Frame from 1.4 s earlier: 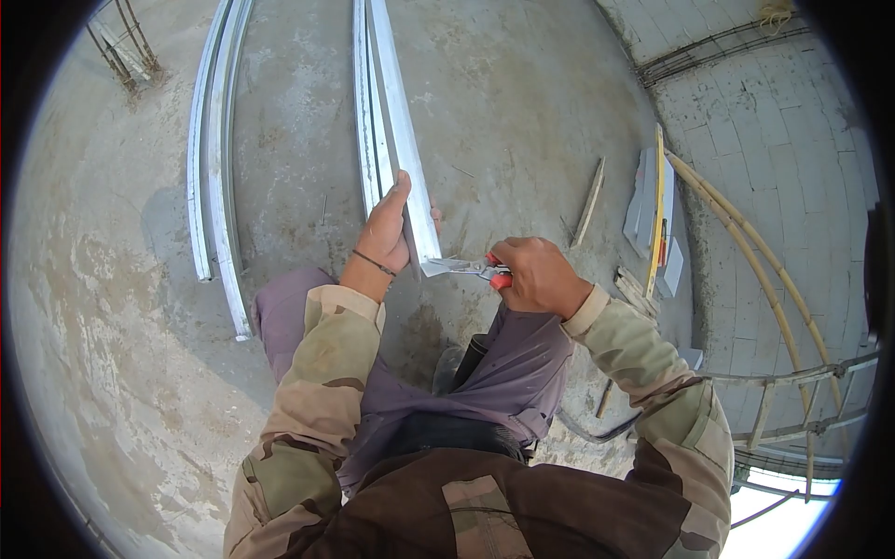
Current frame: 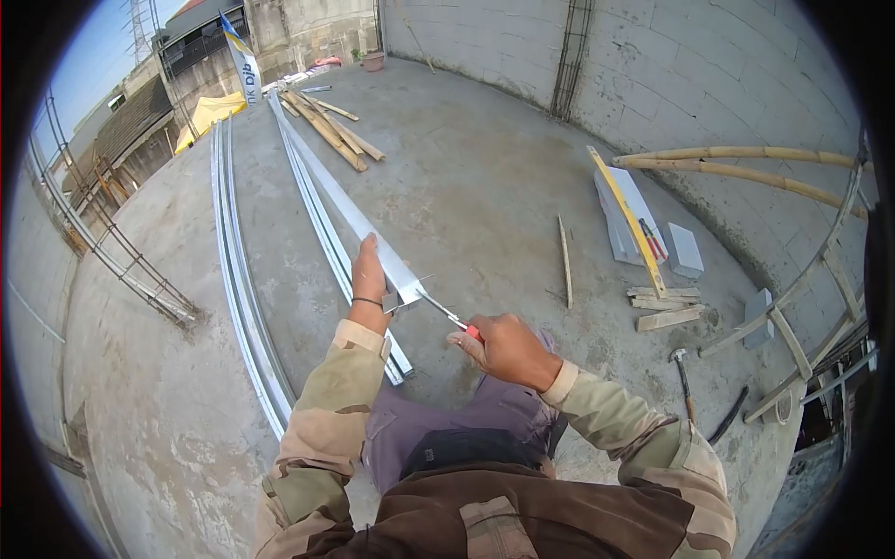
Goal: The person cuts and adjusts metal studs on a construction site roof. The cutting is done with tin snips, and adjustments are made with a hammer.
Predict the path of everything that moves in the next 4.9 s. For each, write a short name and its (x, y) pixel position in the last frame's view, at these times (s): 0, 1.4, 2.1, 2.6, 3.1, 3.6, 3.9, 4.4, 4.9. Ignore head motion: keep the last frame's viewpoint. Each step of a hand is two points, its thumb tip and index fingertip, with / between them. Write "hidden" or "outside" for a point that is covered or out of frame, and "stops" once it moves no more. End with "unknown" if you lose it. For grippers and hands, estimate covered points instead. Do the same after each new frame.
red-handled tin snips: (456, 320) (454, 200) (396, 257) (399, 288) (493, 318) (320, 332) (289, 304) (260, 331) (232, 326)
long silver metal stud: (336, 191) (322, 143) (329, 157) (324, 172) (262, 257) (255, 261) (256, 221) (234, 248) (207, 272)
left hand: (369, 231)/(382, 241) (342, 170)/(364, 180) (362, 192)/(390, 211) (366, 221)/(389, 241) (310, 381)/(292, 375) (312, 402)/(294, 399) (324, 403)/(305, 405) (289, 422)/(276, 434) (274, 417)/(260, 425)
right hand: (450, 345)/(469, 322) (433, 215)/(455, 182) (418, 255)/(406, 237) (420, 281)/(408, 267) (475, 347)/(479, 334) (308, 337)/(316, 340) (271, 308)/(276, 314) (246, 344)/(248, 344) (218, 335)/(223, 337)

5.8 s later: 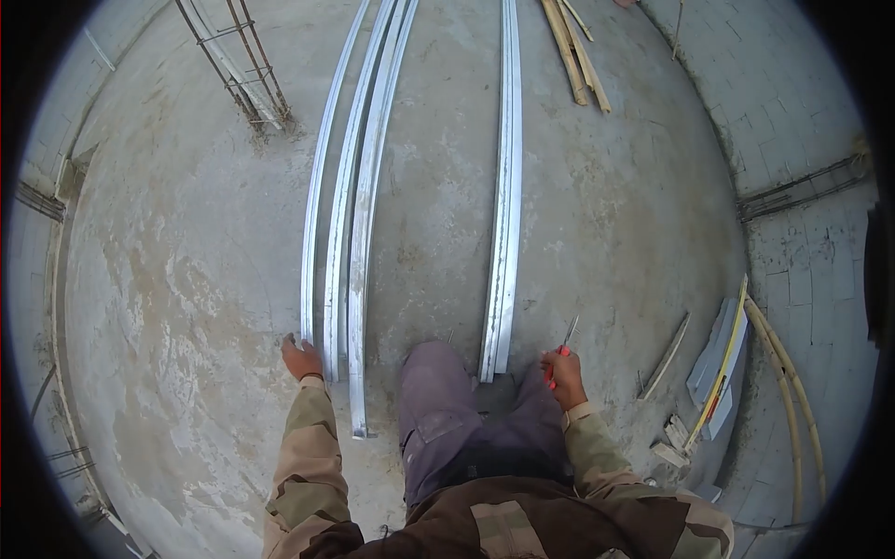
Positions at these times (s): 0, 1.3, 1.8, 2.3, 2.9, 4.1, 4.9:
red-handled tin snips: (566, 347) (565, 307) (585, 337) (620, 418) (627, 418) (624, 407) (625, 409)
long silver metal stud: (317, 161) (334, 67) stops
long silver metal stud: (502, 175) (551, 105) (602, 112) (689, 161) (669, 143) (573, 89) (488, 165)
left hand: (307, 342)/(296, 335) (523, 316)/(506, 320) (607, 260)/(611, 266) (779, 376)/(763, 374) (793, 402)/(778, 387) (639, 492)/(656, 486) (406, 457)/(393, 450)
right hand: (541, 350)/(547, 351) (527, 315)/(534, 321) (550, 328)/(550, 333) (603, 382)/(592, 379) stops

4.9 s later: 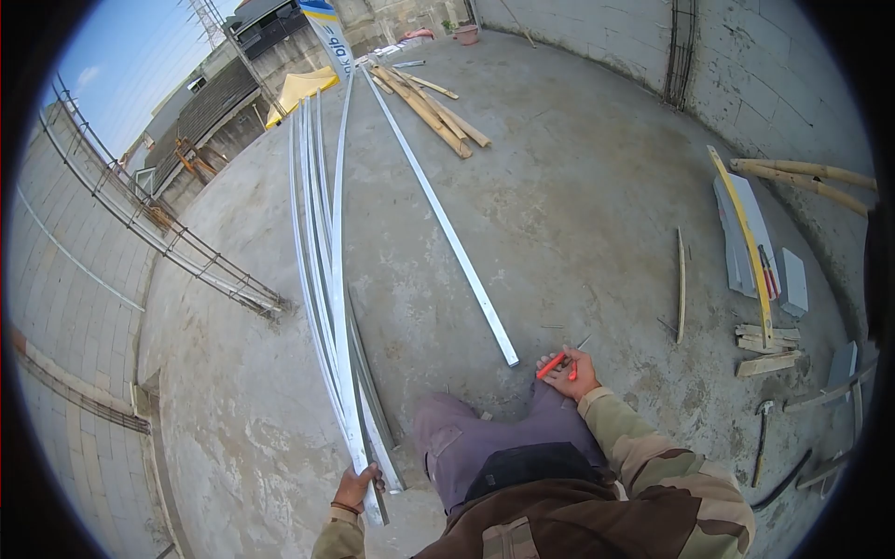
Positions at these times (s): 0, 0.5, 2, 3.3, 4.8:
red-handled tin snips: (562, 361) (388, 352) (571, 325) stops
long silver metal stud: (337, 266) (367, 317) (361, 350) (383, 391) (361, 359)
left hand: (376, 467)/(375, 468) outside/(348, 551) (401, 536)/(410, 535) (430, 544)/(438, 545) (408, 536)/(436, 547)
right hand: (564, 346)/(556, 353) (366, 362)/(376, 367) (453, 314)/(466, 292) (250, 367)/(239, 315) (360, 368)/(362, 377)

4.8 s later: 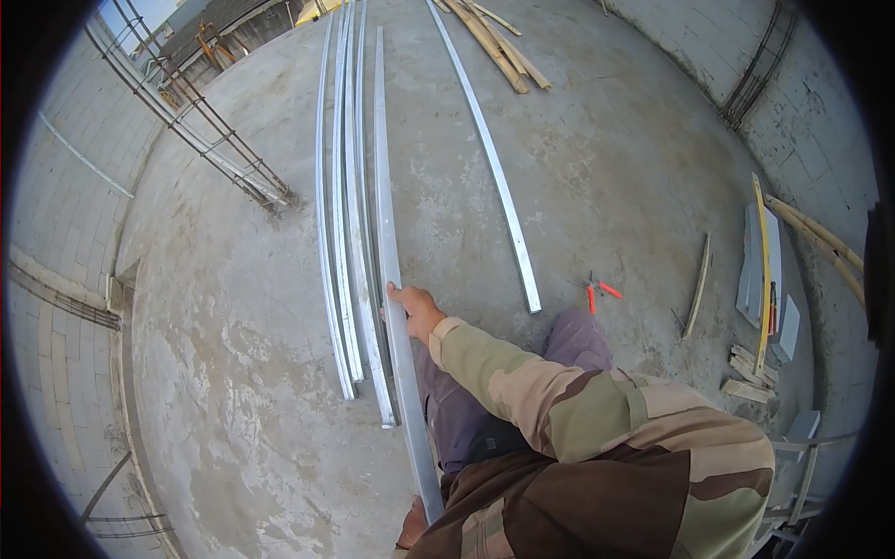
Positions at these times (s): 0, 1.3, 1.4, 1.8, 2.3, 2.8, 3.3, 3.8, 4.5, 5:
long silver metal stud: (393, 273) (395, 295) (396, 306) (394, 313) (380, 355) (387, 284) (438, 209) (535, 169) (406, 222) (406, 275)
claw hammer: hidden hidden hidden hidden (726, 457) (726, 457) (726, 457) (731, 447) (722, 441) (669, 372)
left hand: (410, 486)/(434, 499) (427, 497)/(440, 502) (429, 496)/(440, 502) (424, 494)/(440, 501) (445, 472)/(442, 479) (442, 439)/(434, 446) (484, 403)/(469, 407) (549, 332)/(534, 339) (429, 475)/(423, 486) (453, 456)/(450, 446)
right hand: (388, 282)/(386, 293) (234, 234)/(236, 182) (303, 270)/(303, 229) (268, 243)/(271, 193) (289, 241)/(309, 181) (478, 284)/(499, 260) (677, 478)/(674, 482) (721, 460)/(726, 468) (711, 453)/(713, 459) (657, 392)/(657, 396)

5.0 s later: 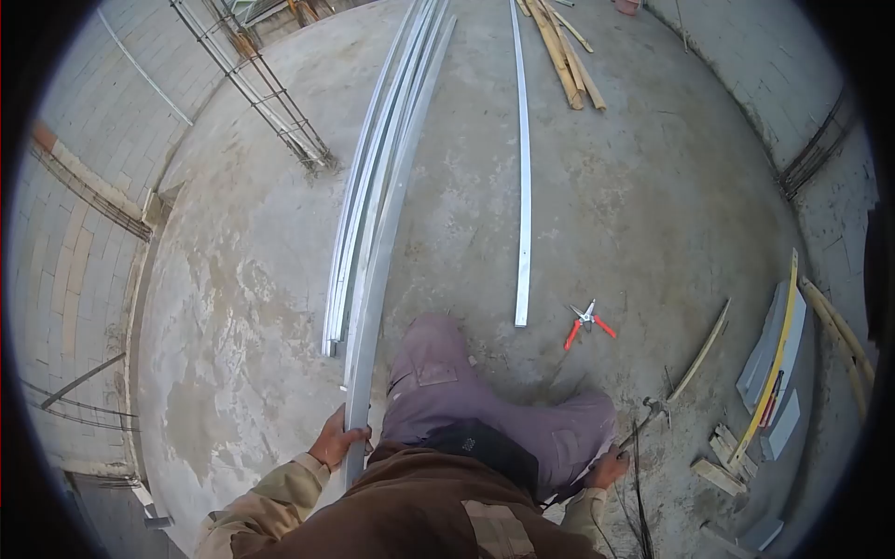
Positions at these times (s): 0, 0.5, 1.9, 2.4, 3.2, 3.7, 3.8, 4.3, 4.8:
long silver metal stud: (380, 252) (354, 279) (365, 281) (366, 273) (367, 271) (361, 280) (360, 278) (361, 280) (362, 270)
claw hammer: (636, 430) (380, 239) (411, 253) (415, 265) (425, 260) (389, 263) (391, 247) (395, 253) (556, 260)
left hand: (368, 428)/(373, 419) (343, 415)/(358, 425) (352, 418)/(363, 427) (350, 417)/(366, 426) (326, 415)/(358, 415) (332, 418)/(354, 417) (333, 420)/(353, 419) (335, 419)/(355, 418) (337, 401)/(364, 402)
right hand: (616, 447)/(615, 451) (394, 290)/(410, 289) (422, 290)/(437, 291) (428, 299)/(445, 300) (431, 301)/(448, 306) (406, 297)/(415, 296) (398, 294)/(407, 293) (399, 294)/(408, 293) (556, 296)/(562, 308)

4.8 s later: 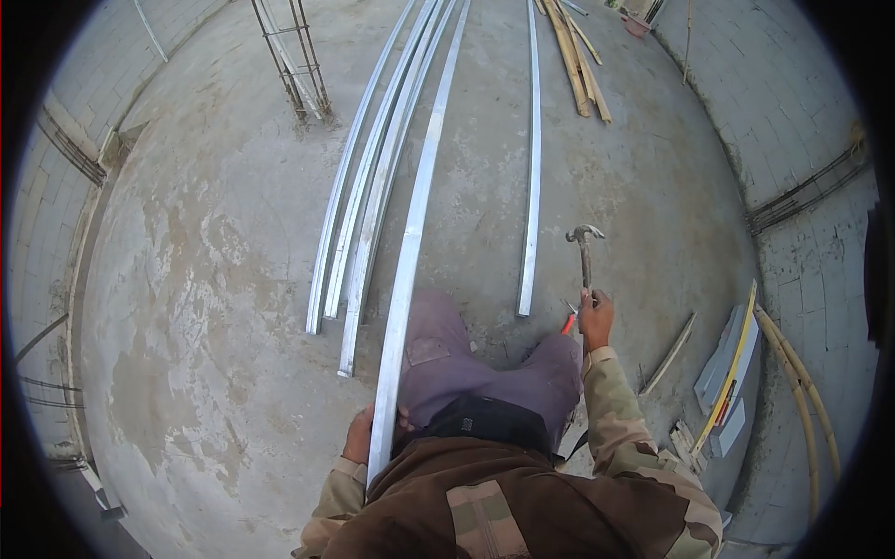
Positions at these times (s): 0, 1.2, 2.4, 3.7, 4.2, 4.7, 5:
long silver metal stud: (410, 245) (406, 267) (431, 184) (357, 258) (326, 273) (330, 277) (349, 276)
claw hammer: (585, 260) (449, 236) hidden hidden hidden hidden hidden
left hand: (373, 397)/(401, 396) (369, 413)/(403, 438) (416, 307)/(409, 272) (345, 499)/(338, 480) (357, 194)/(356, 216) (382, 173)/(353, 175) (378, 174)/(376, 176)
right hand: (584, 293)/(586, 304) (465, 286)/(476, 288) (593, 410)/(608, 405) (376, 182)/(377, 181) (401, 146)/(389, 149) (367, 151)/(328, 158) (376, 157)/(352, 155)

